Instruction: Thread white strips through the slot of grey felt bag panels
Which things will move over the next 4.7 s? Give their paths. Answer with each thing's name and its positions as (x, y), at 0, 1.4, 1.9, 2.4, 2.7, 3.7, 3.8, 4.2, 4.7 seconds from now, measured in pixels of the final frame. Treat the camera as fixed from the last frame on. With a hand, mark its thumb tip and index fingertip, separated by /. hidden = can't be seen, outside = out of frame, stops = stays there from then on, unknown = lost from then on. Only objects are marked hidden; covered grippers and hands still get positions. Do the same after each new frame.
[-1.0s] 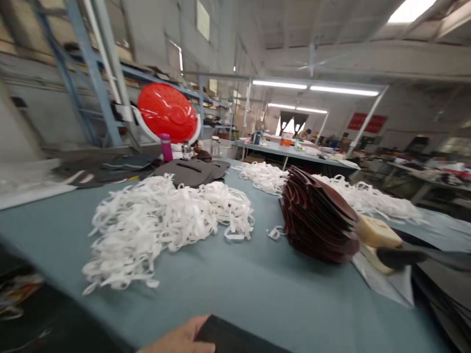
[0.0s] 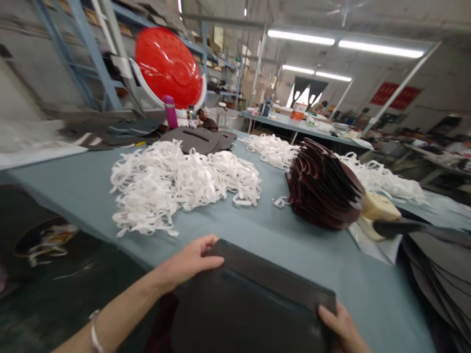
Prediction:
grey slotted felt panel: (254, 309) (240, 339) (243, 313) (246, 313) (247, 313) (239, 270) (239, 266) (242, 260) (242, 260)
white strip: hidden hidden hidden hidden hidden hidden hidden (245, 193) (269, 226)
left hand: (225, 263)/(224, 256) (203, 279)/(235, 279) (216, 268)/(227, 264) (217, 270)/(222, 278) (213, 270)/(214, 278) (222, 246)/(227, 240) (220, 238)/(222, 228) (233, 212)/(246, 198) (241, 208)/(250, 206)
right hand: (315, 301)/(304, 289) (301, 304)/(292, 289) (306, 304)/(300, 294) (309, 307)/(302, 295) (316, 324)/(309, 310) unknown

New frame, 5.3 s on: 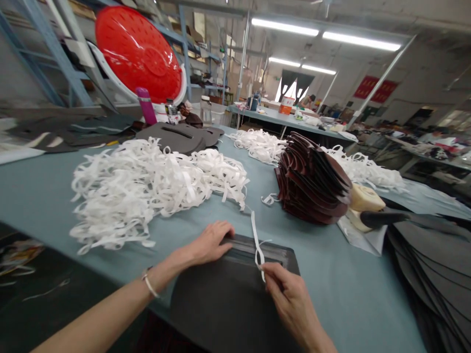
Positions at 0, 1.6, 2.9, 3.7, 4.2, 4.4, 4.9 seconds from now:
grey slotted felt panel: (232, 294) (247, 302) (247, 302) (247, 302) (244, 310) (232, 308) (213, 310)
white strip: (258, 249) (252, 283) (248, 271) (240, 270) (245, 268) (245, 266) (262, 273)
left hand: (231, 241)/(234, 236) (233, 277)/(224, 289) (211, 250)/(205, 258) (213, 251)/(203, 259) (223, 273)/(231, 259) (221, 278)/(232, 262) (210, 269)/(217, 247)

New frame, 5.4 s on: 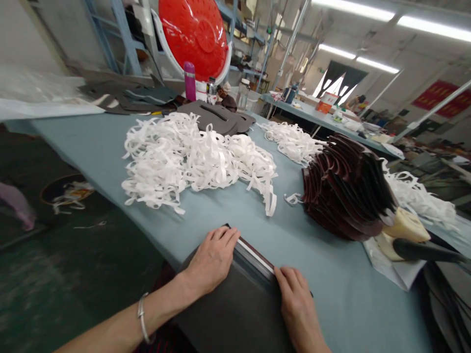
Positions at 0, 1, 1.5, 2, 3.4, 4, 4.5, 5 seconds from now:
white strip: hidden (159, 199) (240, 247) (248, 279) (257, 274) (259, 275) (256, 273) (250, 266)
left hand: (232, 248)/(242, 233) (154, 210)/(159, 192) (182, 197)/(182, 191) (233, 256)/(225, 265) (220, 244)/(221, 248) (225, 265)/(232, 251) (233, 284)/(242, 261) (246, 297)/(255, 270)
right hand: (284, 283)/(271, 267) (172, 210)/(168, 206) (258, 242)/(256, 246) (270, 299)/(263, 292) (291, 303)/(288, 311) (296, 305)/(294, 318) (296, 307)/(296, 318) (273, 296)/(264, 286)

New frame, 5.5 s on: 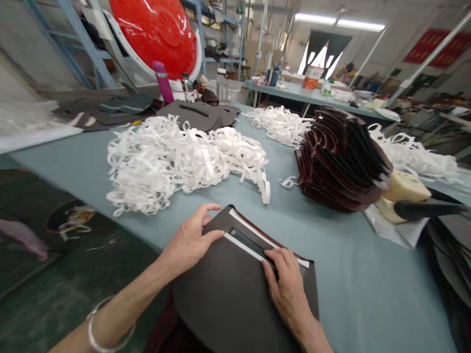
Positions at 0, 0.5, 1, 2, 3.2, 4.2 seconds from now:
grey slotted felt panel: (239, 282) (239, 266) (235, 269) (233, 270) (247, 230) (245, 234)
white strip: (249, 250) (240, 236) (238, 236) (250, 245) (242, 244) (242, 244)
left hand: (220, 227)/(219, 208) (222, 234)/(221, 227) (222, 238)/(232, 228) (275, 295)/(273, 263) (217, 213)/(230, 212) (168, 208)/(169, 190)
right hand: (267, 262)/(265, 255) (251, 242)/(250, 244) (246, 247)/(238, 241) (284, 293)/(274, 277) (209, 240)/(204, 241) (247, 223)/(245, 227)

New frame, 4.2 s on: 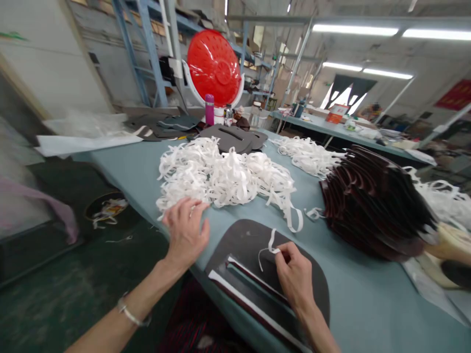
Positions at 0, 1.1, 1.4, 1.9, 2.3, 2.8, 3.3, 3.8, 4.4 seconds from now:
grey slotted felt panel: (265, 279) (265, 279) (265, 279) (265, 279) (265, 279) (265, 279) (265, 279) (265, 279) (277, 252)
white strip: (271, 246) (272, 279) (272, 277) (266, 287) (266, 287) (268, 284) (265, 284) (268, 276) (261, 268)
left hand: (210, 221)/(214, 206) (248, 258)/(245, 264) (242, 255)/(241, 261) (230, 257)/(229, 263) (229, 255)/(228, 260) (231, 262)/(235, 261) (236, 293)/(249, 271) (253, 298)/(265, 275) (242, 263)/(245, 251)
right hand: (279, 251)/(276, 256) (298, 294)/(295, 310) (301, 298)/(299, 309) (303, 314)/(303, 326) (304, 313)/(303, 325) (309, 313)/(308, 326) (309, 315)/(308, 325) (287, 305)/(276, 288) (290, 282)/(287, 287)

